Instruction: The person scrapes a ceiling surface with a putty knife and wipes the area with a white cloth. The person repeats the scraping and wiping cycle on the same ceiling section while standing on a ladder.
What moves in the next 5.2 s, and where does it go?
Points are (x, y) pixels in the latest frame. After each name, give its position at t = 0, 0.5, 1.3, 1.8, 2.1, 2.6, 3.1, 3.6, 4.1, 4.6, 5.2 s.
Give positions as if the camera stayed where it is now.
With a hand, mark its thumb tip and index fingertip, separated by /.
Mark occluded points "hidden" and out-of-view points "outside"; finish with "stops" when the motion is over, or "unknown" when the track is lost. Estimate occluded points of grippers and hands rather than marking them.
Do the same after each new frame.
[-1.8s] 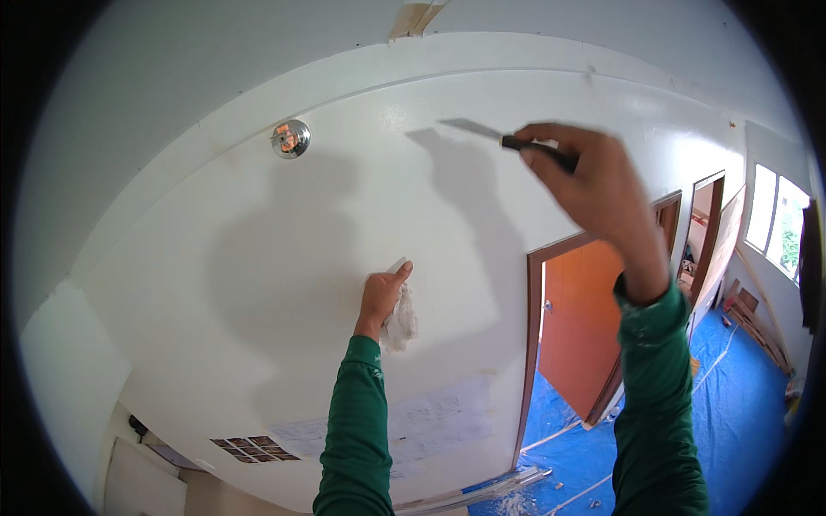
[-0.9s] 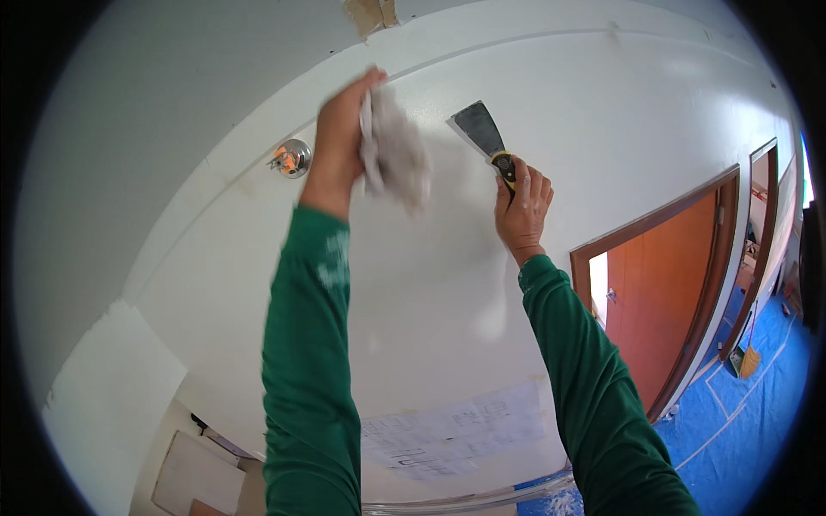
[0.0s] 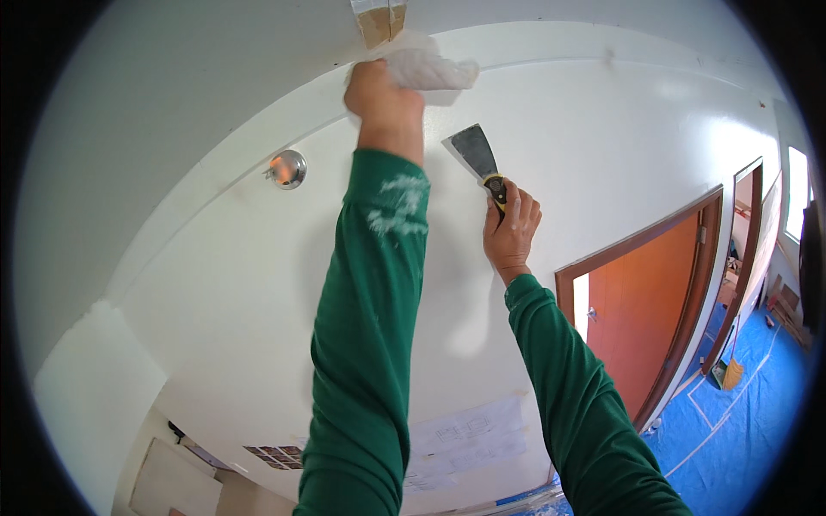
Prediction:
white cloth: (423, 70) (431, 28) (424, 49) (432, 35) (434, 38) (443, 41) (437, 51) (447, 74) (381, 233) (391, 227) (393, 228)
putty knife with black and yellow handle: (487, 170) (492, 170) (491, 171) (491, 170) (491, 170) (492, 170) (492, 172) (493, 171) (492, 172) (506, 146) outside
left hand: (368, 56)/(374, 45) (394, 26)/(379, 19) (392, 51)/(386, 53) (399, 37)/(381, 31) (381, 19)/(377, 14) (389, 28)/(388, 21) (397, 36)/(387, 34) (408, 49)/(401, 43) (359, 213)/(356, 201) (363, 206)/(365, 198) (367, 203)/(369, 202)
right hand: (494, 202)/(507, 179) (495, 199)/(508, 177) (495, 201)/(508, 179) (496, 201)/(509, 179) (495, 200)/(510, 178) (495, 200)/(510, 179) (496, 202)/(509, 178) (496, 202)/(510, 178) (496, 202)/(509, 179) (511, 184)/(526, 146) outside

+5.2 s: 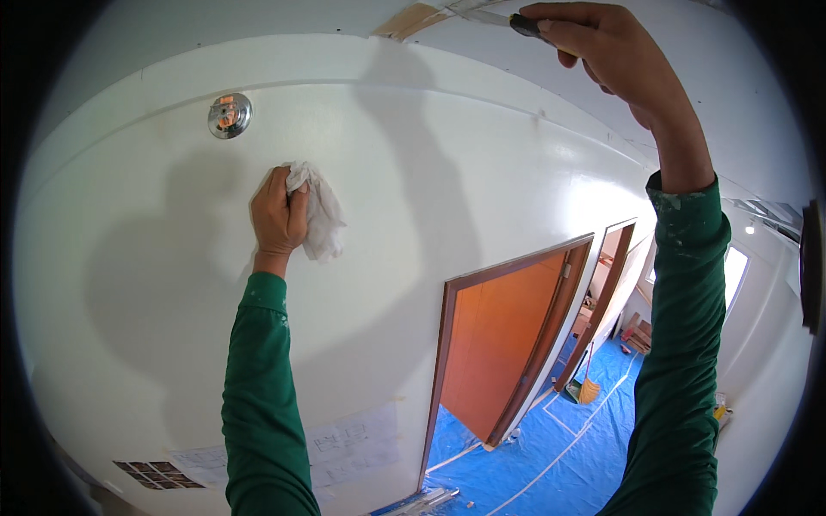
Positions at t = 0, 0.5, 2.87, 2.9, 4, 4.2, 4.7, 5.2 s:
putty knife with black and yellow handle: (514, 22) (492, 17) (528, 21) (528, 21) (516, 15) hidden hidden hidden
right hand: (541, 27)/(531, 25) (507, 7)/(504, 7) (525, 1)/(527, 10) (513, 1)/(516, 11) (553, 21)/(547, 19) (514, 5)/outside (536, 1)/(532, 3) outside

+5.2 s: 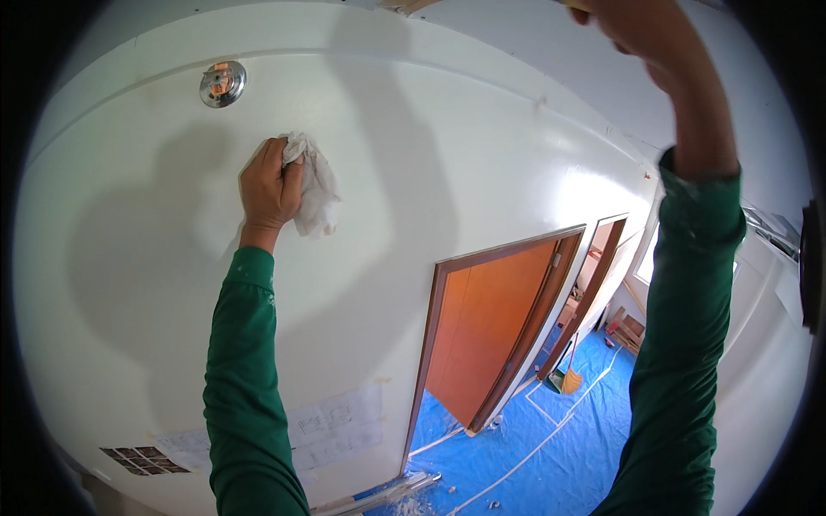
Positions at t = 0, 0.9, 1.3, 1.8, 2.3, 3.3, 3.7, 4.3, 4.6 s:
white cloth: (314, 183) (314, 184) (314, 184) (313, 185) (315, 185) (313, 186) (312, 188) (241, 169) (254, 172)
putty knife with black and yellow handle: hidden hidden hidden hidden hidden (505, 1) (539, 85) (505, 431) (506, 437)
left hand: (298, 151)/(295, 144) (298, 152)/(295, 145) (298, 151)/(296, 145) (298, 151)/(295, 145) (299, 152)/(296, 145) (299, 152)/(296, 144) (294, 154)/(292, 148) (223, 137)/(224, 127) unknown
right hand: outside outside outside outside outside outside (567, 114)/(564, 85) (521, 441)/(503, 438) (518, 444)/(502, 437)

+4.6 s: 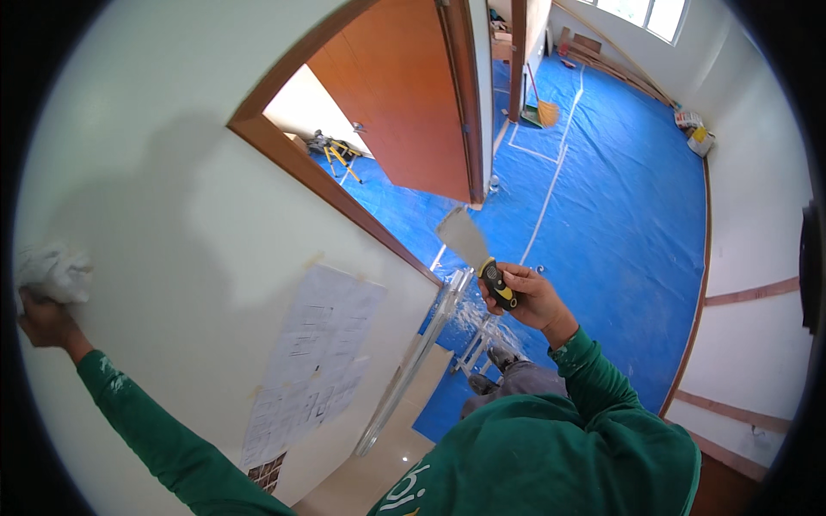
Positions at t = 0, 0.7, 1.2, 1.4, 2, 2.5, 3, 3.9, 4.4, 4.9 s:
putty knife with black and yellow handle: (484, 262) (364, 214) hidden hidden hidden hidden hidden hidden hidden hidden
right hand: (504, 267)/(480, 263) (421, 234)/(345, 239) unknown

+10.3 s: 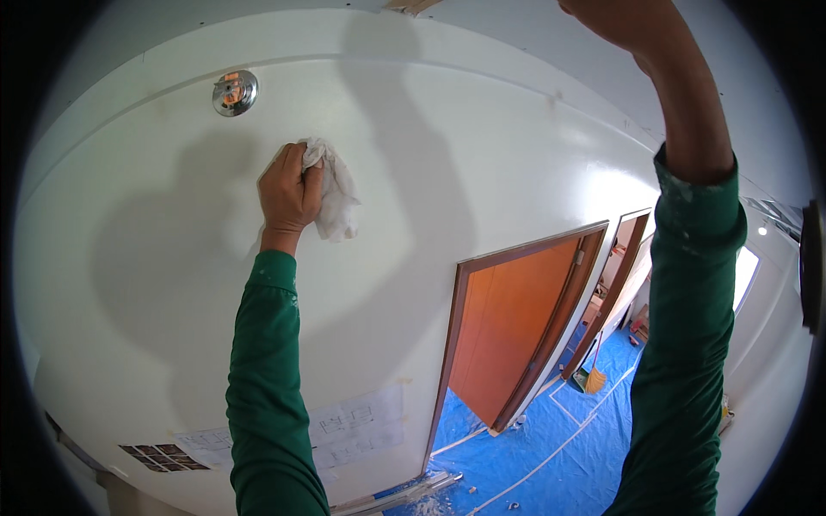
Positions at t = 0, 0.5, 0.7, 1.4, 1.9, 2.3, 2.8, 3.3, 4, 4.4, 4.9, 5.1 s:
right hand: outside outside outside outside outside outside outside outside (505, 18)/(505, 16) outside outside outside

